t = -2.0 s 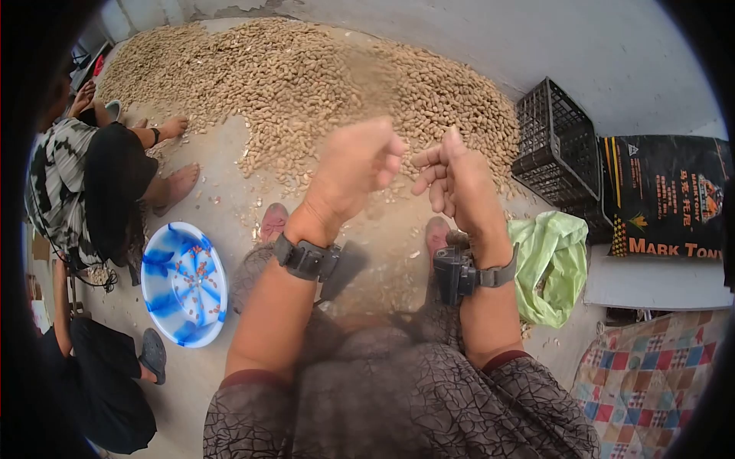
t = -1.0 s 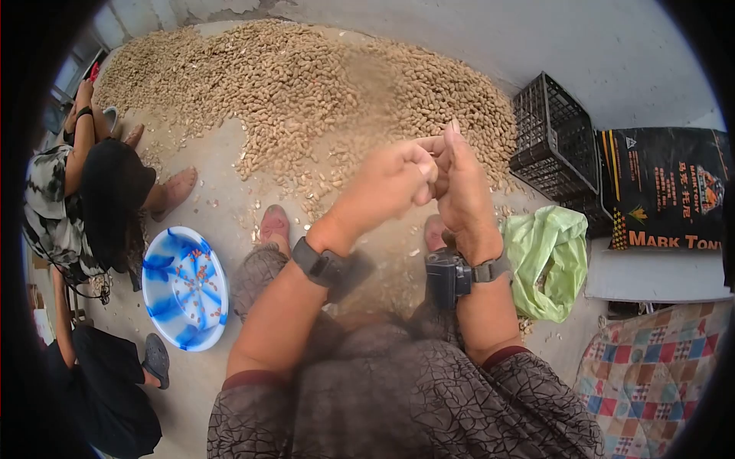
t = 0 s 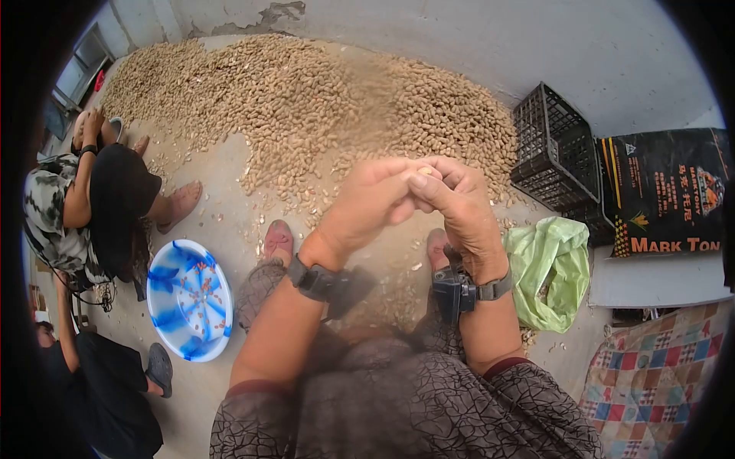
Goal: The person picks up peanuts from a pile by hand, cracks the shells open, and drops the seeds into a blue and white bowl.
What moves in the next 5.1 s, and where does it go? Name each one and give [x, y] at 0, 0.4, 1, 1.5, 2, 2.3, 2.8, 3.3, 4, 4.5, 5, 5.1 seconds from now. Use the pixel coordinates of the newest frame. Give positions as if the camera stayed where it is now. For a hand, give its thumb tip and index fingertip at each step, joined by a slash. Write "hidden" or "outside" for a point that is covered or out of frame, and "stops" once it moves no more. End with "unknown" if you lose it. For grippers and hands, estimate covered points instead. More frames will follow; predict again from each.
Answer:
small peanut pod: [426, 172] [427, 170] [417, 164] [409, 159] [401, 167] [390, 167] [389, 171] [398, 164] [381, 171] stops
left hand: [421, 173]/[436, 185] [415, 189]/[445, 174] [421, 170]/[436, 193] [406, 154]/[420, 155] [398, 163]/[411, 163] [385, 163]/[400, 161] [379, 162]/[396, 161] [393, 158]/[409, 160] [380, 170]/[390, 177] [378, 153]/[395, 157] [378, 161]/[392, 164] [376, 161]/[390, 163]
right hand: [417, 179]/[408, 175] [420, 177]/[405, 178] [420, 172]/[405, 177] [418, 159]/[412, 165] [405, 164]/[404, 176] [398, 165]/[396, 178] [398, 169]/[395, 177] [406, 165]/[406, 177] [390, 169]/[392, 187] [392, 170]/[394, 182] [388, 175]/[388, 186] [389, 175]/[389, 181]

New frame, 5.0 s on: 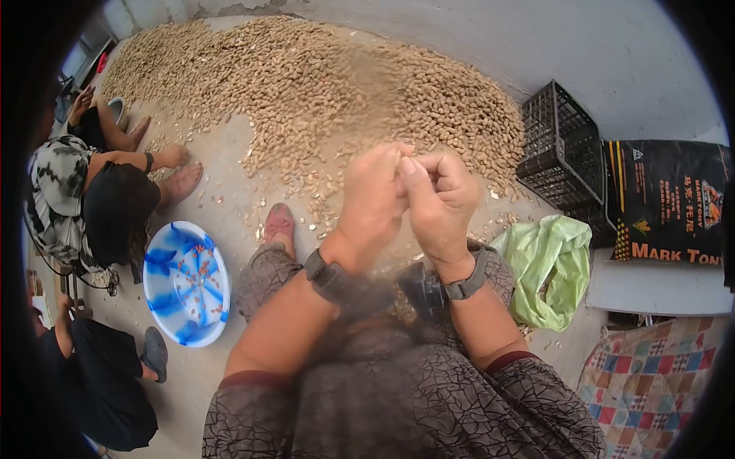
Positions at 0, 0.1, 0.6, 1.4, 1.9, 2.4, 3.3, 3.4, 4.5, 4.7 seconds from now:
small peanut pod: [402, 156] [400, 154] [421, 171] hidden hidden hidden hidden hidden hidden hidden
left hand: [394, 146]/[409, 150] [393, 146]/[408, 149] [394, 151]/[397, 172] [411, 147]/[419, 159] [456, 179]/[456, 205] [438, 181]/[444, 197] [310, 136]/[332, 137] [298, 137]/[322, 138] [374, 179]/[389, 188] [375, 183]/[390, 191]
right hand: [407, 162]/[406, 173] [408, 162]/[408, 168] [431, 159]/[427, 165] [487, 174]/[469, 184] [532, 206]/[523, 216] [574, 168]/[567, 178] [395, 185]/[400, 187] [378, 191]/[384, 187] [376, 179]/[374, 182] [358, 179]/[358, 178]

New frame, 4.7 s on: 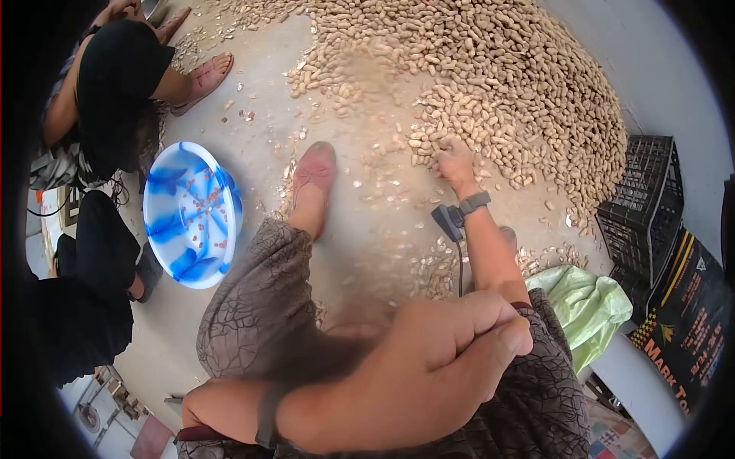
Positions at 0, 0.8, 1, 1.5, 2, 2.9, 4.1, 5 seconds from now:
handful of peanuts in shells: hidden [425, 174] [443, 160] [513, 156] [591, 304] [559, 335] [590, 359] [594, 395]
pale plump peanut pod: hidden hidden hidden hidden hidden [566, 305] [604, 369] [614, 427]
left hand: [517, 332]/[528, 349] [515, 350]/[513, 366] [522, 346]/[527, 359] [445, 232]/[497, 225] [68, 148]/[67, 160] unknown
right hand: [437, 149]/[436, 146] [415, 155]/[417, 157] [448, 141]/[440, 145] [522, 126]/[492, 106] [607, 279]/[587, 234] [597, 294]/[562, 300] [644, 322]/[620, 314] [638, 370]/[627, 348]

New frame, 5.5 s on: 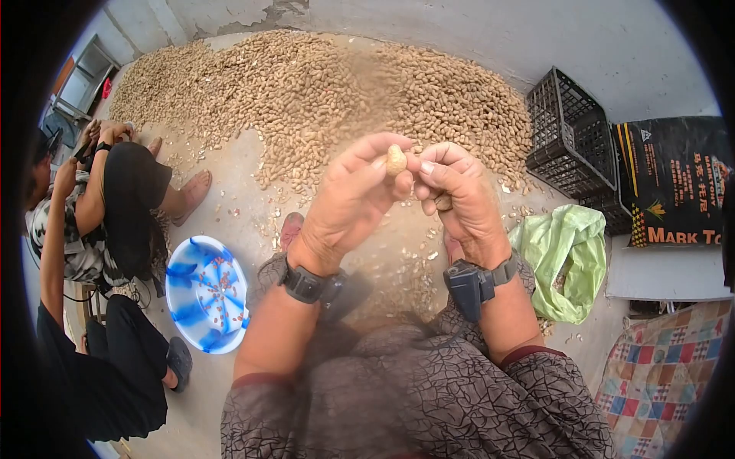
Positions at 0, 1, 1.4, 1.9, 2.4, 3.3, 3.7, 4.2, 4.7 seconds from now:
handful of peanuts in shells: [441, 197] [440, 198] [437, 198] [427, 199] [427, 192] hidden hidden hidden hidden
pale plump peanut pod: [395, 160] [408, 160] [409, 161] [402, 159] [400, 161] [415, 179] [414, 181] [414, 171] [418, 177]
left hand: [388, 159]/[406, 141] [412, 170]/[418, 145] [407, 178]/[411, 149] [399, 164]/[403, 150] [399, 168]/[410, 145] [417, 196]/[435, 171] [420, 209]/[433, 179] [413, 187]/[433, 177] [412, 193]/[437, 166]
right hand: [428, 162]/[424, 161] [422, 163]/[415, 156] [424, 162]/[413, 158] [420, 160]/[407, 168] [421, 153]/[405, 153] [410, 188]/[386, 171] [408, 183]/[392, 183] [412, 176]/[390, 178] [412, 182]/[393, 175]

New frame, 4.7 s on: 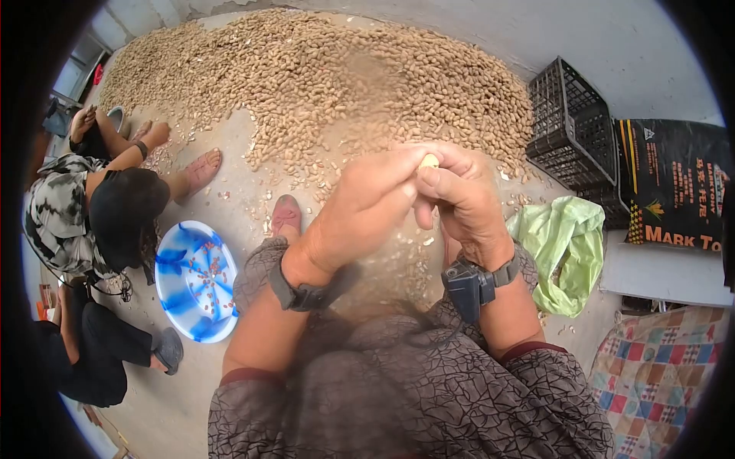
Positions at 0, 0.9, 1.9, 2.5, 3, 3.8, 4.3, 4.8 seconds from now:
pale plump peanut pod: [428, 163] [418, 144] [604, 124] hidden hidden hidden hidden hidden
left hand: [422, 181]/[450, 152] [409, 147]/[434, 144] [432, 153]/[446, 156] [424, 164]/[431, 164] [435, 181]/[437, 179] [451, 188]/[452, 184] [459, 198]/[460, 193] [458, 203]/[461, 195]
right hand: [422, 169]/[399, 159] [422, 148]/[402, 152] [613, 137]/[602, 128] [491, 228]/[490, 229] [472, 236]/[473, 236] [474, 243]/[476, 241] stops

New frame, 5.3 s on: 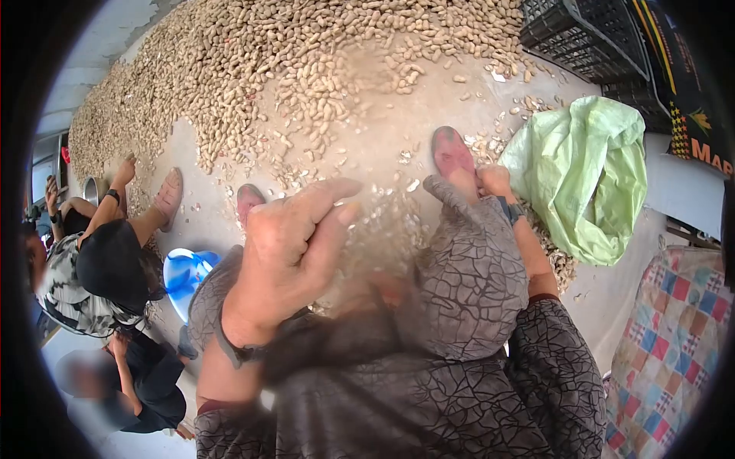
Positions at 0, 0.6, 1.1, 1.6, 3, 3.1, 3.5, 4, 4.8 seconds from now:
handful of peanuts in shells: hidden hidden hidden hidden [111, 250] [115, 251] [152, 246] [135, 267] hidden
pale plump peanut pod: hidden hidden hidden hidden [113, 247] [115, 242] [136, 236] [132, 242] [126, 266]
left hand: [344, 204]/[356, 184] [333, 202]/[346, 183] [331, 219]/[333, 190] [299, 215]/[304, 190] [101, 241]/[134, 248] [107, 231]/[140, 244] [119, 238]/[167, 250] [122, 217]/[162, 240] [87, 240]/[127, 211]
right hand: [485, 190]/[483, 178] [473, 171]/[474, 174] [463, 161]/[469, 162] [461, 148]/[465, 154] [115, 260]/[118, 252] [118, 259]/[121, 253] [147, 250]/[152, 247] [131, 268]/[136, 271] [104, 271]/[125, 251]

